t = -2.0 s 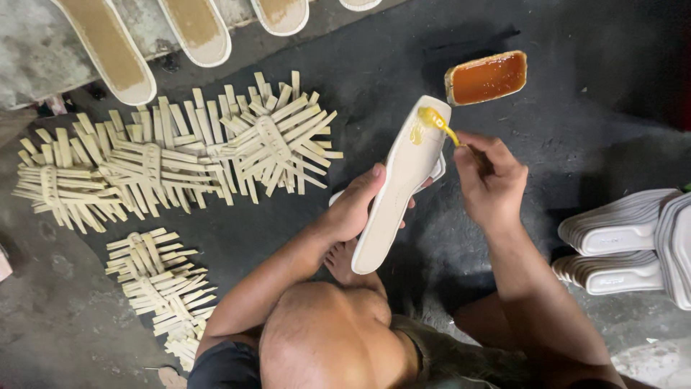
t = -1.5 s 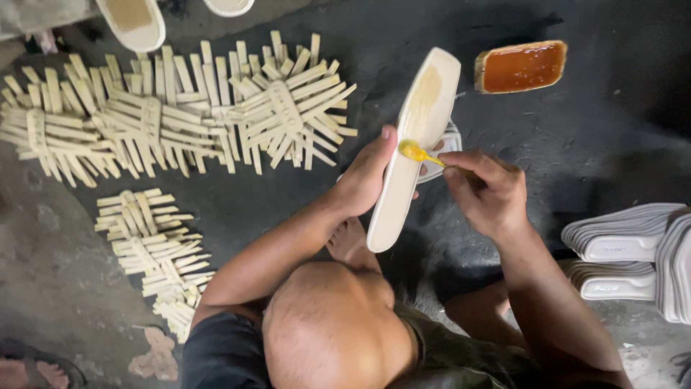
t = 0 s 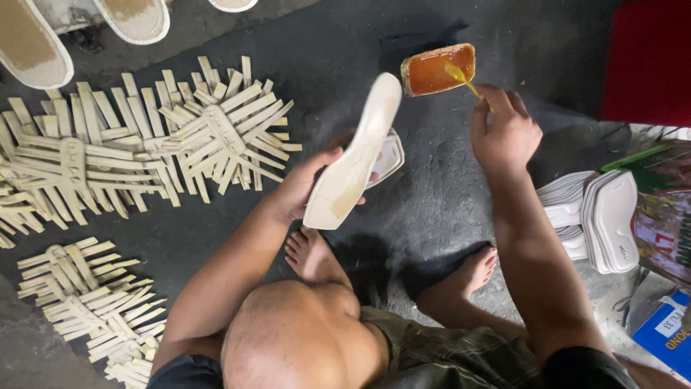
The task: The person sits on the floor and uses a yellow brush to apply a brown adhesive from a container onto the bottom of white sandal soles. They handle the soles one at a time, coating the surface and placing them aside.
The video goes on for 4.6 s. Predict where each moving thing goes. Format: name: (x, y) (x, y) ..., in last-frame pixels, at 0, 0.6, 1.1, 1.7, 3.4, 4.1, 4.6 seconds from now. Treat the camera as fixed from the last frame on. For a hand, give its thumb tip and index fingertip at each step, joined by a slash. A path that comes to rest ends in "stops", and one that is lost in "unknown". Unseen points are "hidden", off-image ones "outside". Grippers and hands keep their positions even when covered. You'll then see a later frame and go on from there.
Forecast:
yellow brush: (469, 84) (428, 111) (397, 155) (364, 203) (473, 99) (466, 108) (402, 117)
white sandal sole: (357, 157) (378, 169) (370, 155) (341, 132) hidden hidden hidden
white sandal sole: (387, 159) (387, 159) (387, 159) (387, 159) (387, 159) (321, 147) (354, 166)
left hand: (336, 150)/(366, 138) (351, 172)/(385, 131) (349, 161)/(365, 121) (320, 141)/(327, 98) (81, 52)/(1, 39) (327, 160)/(329, 128) (334, 158)/(371, 155)
right hand: (479, 107)/(475, 99) (435, 135)/(436, 120) (411, 166)/(407, 155) (386, 207)/(377, 196) (450, 110)/(464, 102) (478, 116)/(476, 103) (416, 138)/(415, 124)

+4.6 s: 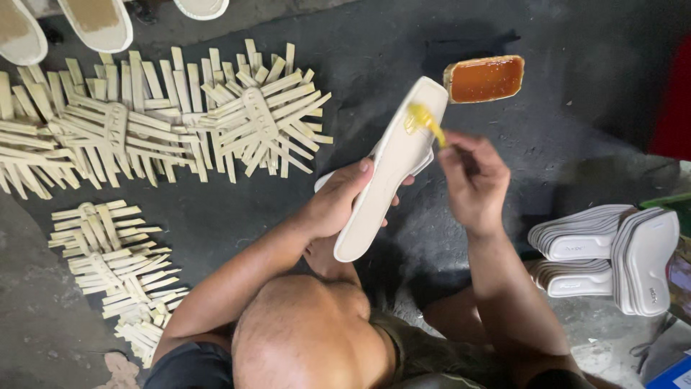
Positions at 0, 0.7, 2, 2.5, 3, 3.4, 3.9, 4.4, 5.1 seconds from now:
yellow brush: (435, 129) (398, 167) (489, 99) (475, 132) (437, 133) (413, 162) (384, 186) (411, 151) (506, 165)
white sandal sole: (391, 171) (374, 151) (402, 171) (388, 151) (396, 164) (387, 149) (371, 137) (382, 146) (341, 80)
left hand: (365, 160)/(400, 162) (349, 146)/(390, 153) (375, 159)/(410, 161) (363, 147)/(395, 133) (375, 163)/(404, 134) (369, 154)/(390, 121) (353, 142)/(370, 105) (359, 143)/(381, 110) (309, 139)/(368, 122)
right hand: (446, 151)/(447, 138) (413, 176)/(409, 166) (505, 110)/(504, 96) (484, 154)/(486, 139) (445, 149)/(446, 137) (425, 175)/(422, 163) (403, 195)/(395, 183) (414, 185)/(414, 172) (436, 168)/(445, 163)

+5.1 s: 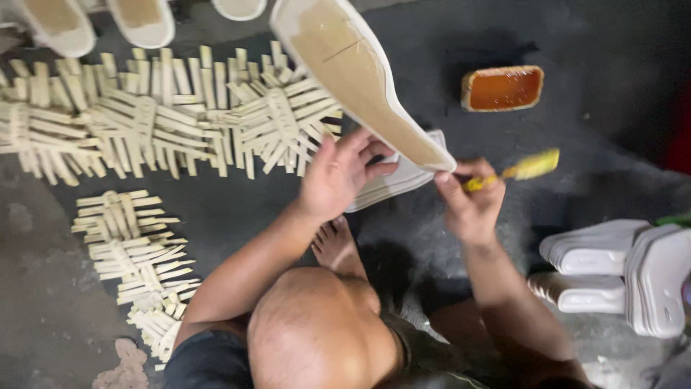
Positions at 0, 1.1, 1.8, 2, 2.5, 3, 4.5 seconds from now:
yellow brush: (510, 173) (468, 131) (521, 116) (470, 155) (451, 139) (414, 177) (490, 143)
white sandal sole: (399, 176) (399, 176) (394, 153) (368, 158) (403, 185) (399, 167) (380, 172)
left hand: (321, 137)/(378, 124) (105, 11)/outside (377, 189)/(383, 153) (351, 148)/(377, 144) (379, 178)/(412, 180) (373, 162)/(407, 174) (370, 153)/(391, 139)
right hand: (442, 173)/(450, 168) (450, 134)/(461, 127) (532, 128)/(531, 118) (490, 166)/(489, 157) (462, 161)/(462, 151) (429, 184)/(426, 175) (504, 155)/(503, 149)

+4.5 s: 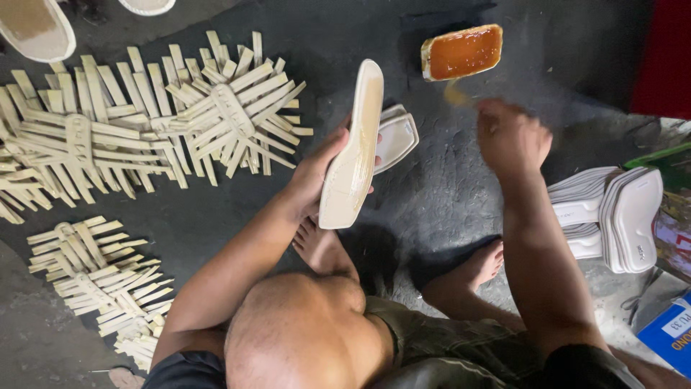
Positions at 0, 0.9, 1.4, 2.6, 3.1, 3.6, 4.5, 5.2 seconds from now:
yellow brush: (469, 102) (394, 142) (371, 192) (486, 90) (515, 80) (489, 63) (431, 116) (384, 183)
white sandal sole: (355, 149) (371, 143) (341, 118) hidden hidden hidden hidden hidden
white sandal sole: (393, 140) (393, 140) (393, 140) (393, 140) (393, 140) (396, 140) (412, 159) (352, 125)
left hand: (340, 132)/(361, 112) (353, 135)/(368, 108) (316, 114)/(326, 82) unknown
right hand: (485, 112)/(483, 107) (412, 154)/(406, 145) (394, 192)/(387, 184) (449, 116)/(442, 107) (507, 104)/(511, 95) (509, 82)/(508, 69) (446, 132)/(445, 121) (410, 187)/(404, 177)

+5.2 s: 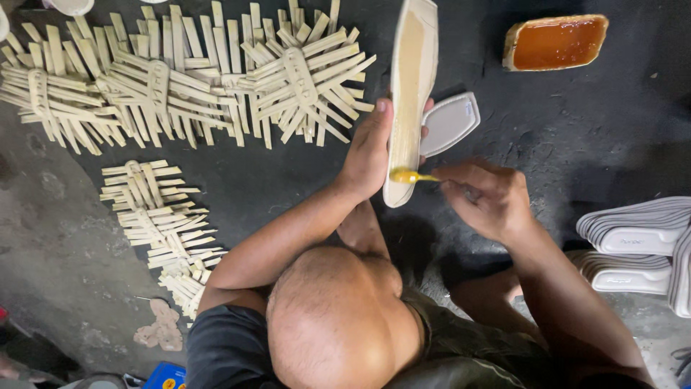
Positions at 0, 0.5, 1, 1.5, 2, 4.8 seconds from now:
yellow brush: (421, 177) (549, 72) (492, 115) (470, 121) (431, 159) (477, 90)
white sandal sole: (409, 103) (386, 128) (411, 145) (425, 151) (415, 118) hidden
left hand: (380, 102)/(419, 94) (424, 157)/(418, 95) (409, 124)/(426, 102) (421, 136)/(441, 106) (396, 117)/(409, 79) (113, 43)/(88, 29)
right hand: (448, 185)/(443, 174) (567, 86)/(568, 70) (505, 138)/(506, 124) (479, 139)/(480, 128) (447, 171)/(444, 158) (473, 95)/(485, 80)

